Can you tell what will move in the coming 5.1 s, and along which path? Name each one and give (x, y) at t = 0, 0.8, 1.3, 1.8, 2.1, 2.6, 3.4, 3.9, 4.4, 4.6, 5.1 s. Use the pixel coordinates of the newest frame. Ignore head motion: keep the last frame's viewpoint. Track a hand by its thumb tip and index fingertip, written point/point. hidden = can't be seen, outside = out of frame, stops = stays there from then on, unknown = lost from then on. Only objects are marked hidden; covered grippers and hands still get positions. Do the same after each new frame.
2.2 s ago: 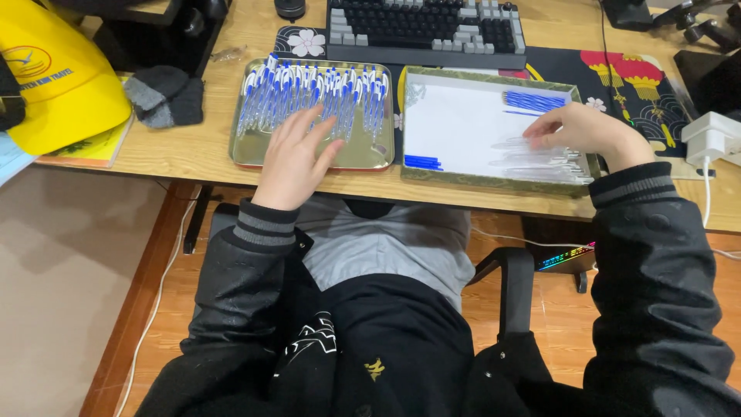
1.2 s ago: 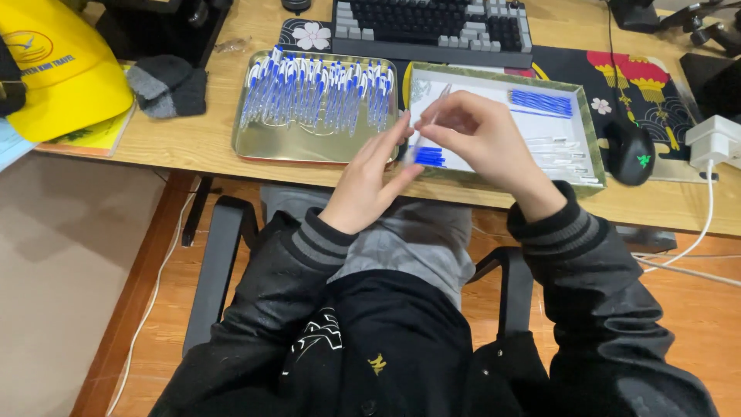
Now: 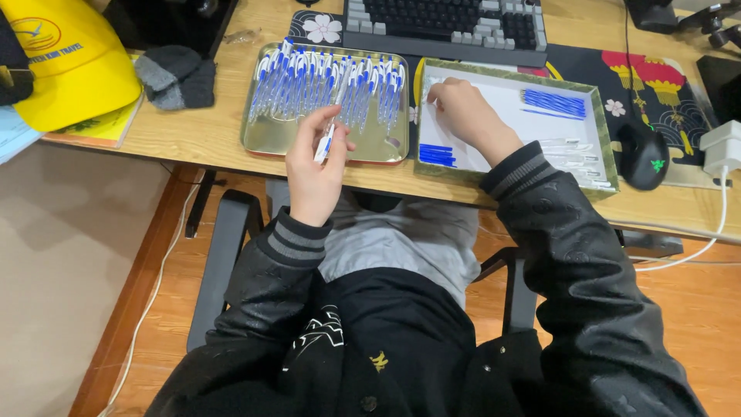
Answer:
clear pen barrel with white clip: (328, 137) (383, 149) (404, 183) (398, 185) (401, 182) (399, 180) (400, 186) (393, 193) (402, 193) (396, 189) (396, 189)
thin blue ink refill: (551, 115) (551, 115) (551, 115) (551, 115) (551, 115) (538, 111) (510, 112) (438, 186) (448, 184) (442, 179) hidden
left hand: (338, 129)/(338, 110) (394, 162)/(389, 142) (418, 186)/(421, 174) (417, 186)/(418, 177) (416, 182)/(417, 174) (414, 181)/(415, 174) (418, 186)/(424, 172) (421, 190)/(423, 181) (422, 193)/(424, 185) (417, 188)/(418, 180) (417, 189)/(419, 181)
right hand: (442, 109)/(432, 102) (460, 121)/(445, 110) (434, 171)/(435, 159) (418, 178)/(421, 168) (431, 166)/(427, 161) (546, 117)/(540, 114) (506, 115)/(509, 104) (454, 184)/(446, 179) (441, 181)/(426, 169) (462, 125)/(446, 124) (435, 150)/(432, 145)

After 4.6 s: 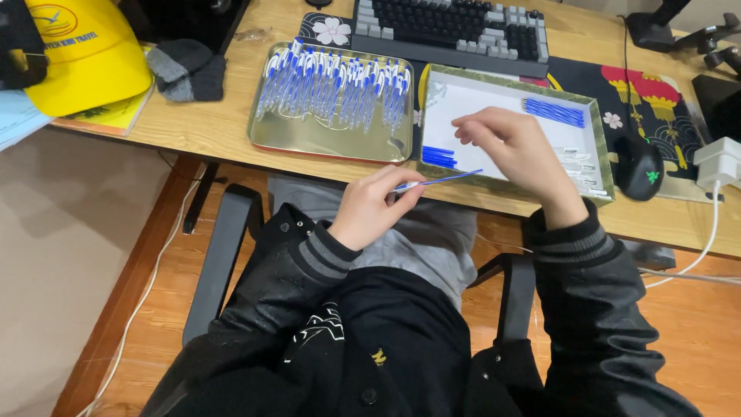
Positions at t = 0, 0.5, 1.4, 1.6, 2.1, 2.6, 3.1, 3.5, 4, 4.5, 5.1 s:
blue pen plunger: hidden (438, 153) (457, 123) (453, 159) (437, 176) (432, 177) (430, 178) (430, 174) (421, 179) hidden hidden
left hand: (421, 188)/(423, 180) (422, 189)/(424, 181) (416, 184)/(419, 173) (417, 183)/(419, 174) (420, 187)/(422, 178) (418, 185)/(418, 176) (419, 186)/(419, 177) (420, 189)/(422, 171) (411, 183)/(418, 177) (410, 180)/(415, 166) (415, 185)/(422, 168)
right hand: (468, 128)/(452, 127) (439, 153)/(436, 149) (459, 131)/(451, 118) (449, 159)/(450, 149) (437, 179)/(438, 165) (436, 177)/(438, 165) (433, 178)/(436, 171) (432, 176)/(434, 168) (426, 182)/(422, 177) (433, 174)/(427, 178) (439, 183)/(433, 184)

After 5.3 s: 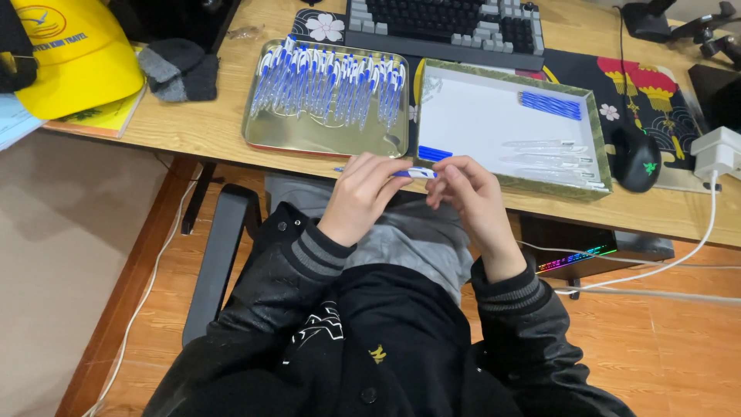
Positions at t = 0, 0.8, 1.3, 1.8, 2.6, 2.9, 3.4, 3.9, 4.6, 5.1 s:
clear pen barrel with white clip: (401, 173) (413, 181) (412, 184) (421, 195) (422, 194) (418, 191) (314, 73) hidden hidden hidden
clear pen barrel with white clip: hidden hidden hidden hidden hidden hidden hidden (542, 141) (539, 142) (455, 142)
left hand: (410, 178)/(412, 164) (421, 186)/(422, 173) (423, 189)/(424, 175) (430, 194)/(432, 181) (431, 197)/(433, 185) (429, 196)/(431, 183) (316, 104)/(318, 71) (345, 97)/(311, 75) (349, 95)/(318, 69) (428, 155)/(434, 121)
right hand: (450, 168)/(435, 166) (451, 173)/(456, 138) (460, 175)/(480, 132) (445, 182)/(467, 136) (438, 188)/(459, 141) (447, 185)/(466, 138) (549, 141)/(570, 105) (543, 132)/(536, 131) (543, 138)/(539, 142) (473, 144)/(465, 136)

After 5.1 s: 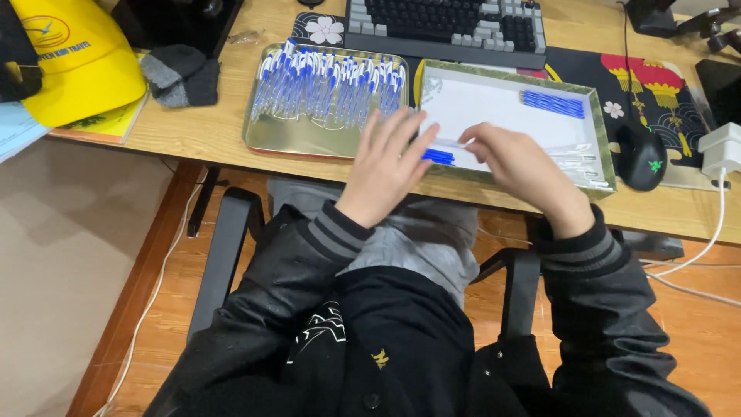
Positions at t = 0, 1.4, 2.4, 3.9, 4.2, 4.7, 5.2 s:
clear pen barrel with white clip: (454, 144) (388, 139) (391, 148) (394, 156) (404, 167) stops
left hand: (427, 157)/(431, 123) (379, 149)/(380, 140) (384, 158)/(386, 145) (398, 164)/(394, 155) (408, 173)/(414, 160) stops
right hand: (471, 145)/(463, 137) (433, 150)/(428, 147) (443, 92)/(432, 85) (437, 122)/(435, 112) (430, 162)/(432, 151) (425, 163)/(429, 155) (426, 166)/(423, 152)

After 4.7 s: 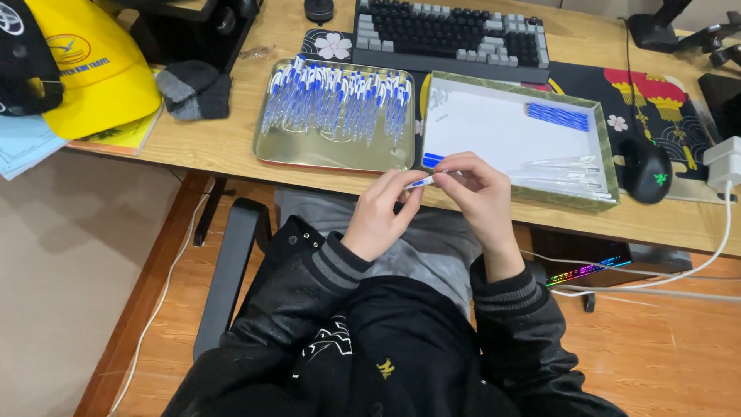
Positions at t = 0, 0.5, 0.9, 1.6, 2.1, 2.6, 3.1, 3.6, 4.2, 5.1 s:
clear pen barrel with white clip: (415, 184) (414, 184) (415, 183) (418, 188) (417, 190) (413, 185) (406, 199) (398, 192) stops
thin blue ink refill: hidden hidden hidden hidden (560, 107) (515, 117) (465, 157) (424, 175) hidden hidden
right hand: (435, 175)/(439, 167) (436, 178)/(433, 164) (536, 111)/(533, 116) (555, 129)/(567, 128) (566, 109)/(572, 102) (515, 126)/(505, 107) (466, 158)/(464, 145) (440, 172)/(433, 154) (444, 157)/(440, 151) (437, 172)/(441, 153)

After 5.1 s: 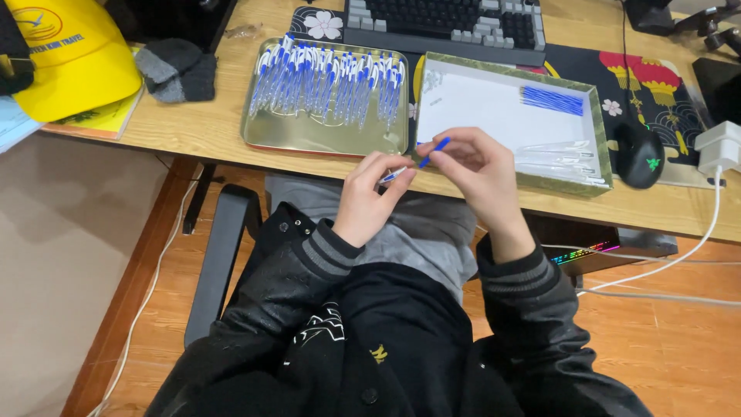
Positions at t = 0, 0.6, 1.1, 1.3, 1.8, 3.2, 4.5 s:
clear pen barrel with white clip: (390, 177) (390, 180) (391, 179) (391, 180) (400, 176) (412, 174) (424, 189)
blue pen plunger: (434, 153) (423, 164) (421, 160) (419, 163) (412, 170) (445, 172) hidden
left hand: (412, 170)/(412, 162) (415, 173)/(413, 164) (411, 172)/(412, 162) (411, 174)/(415, 161) (413, 176)/(416, 159) (411, 178)/(417, 166) (420, 192)/(424, 180)
right hand: (429, 155)/(433, 136) (414, 169)/(423, 153) (427, 158)/(429, 143) (428, 158)/(429, 147) (415, 171)/(418, 165) (480, 161)/(495, 122) (432, 181)/(455, 133)

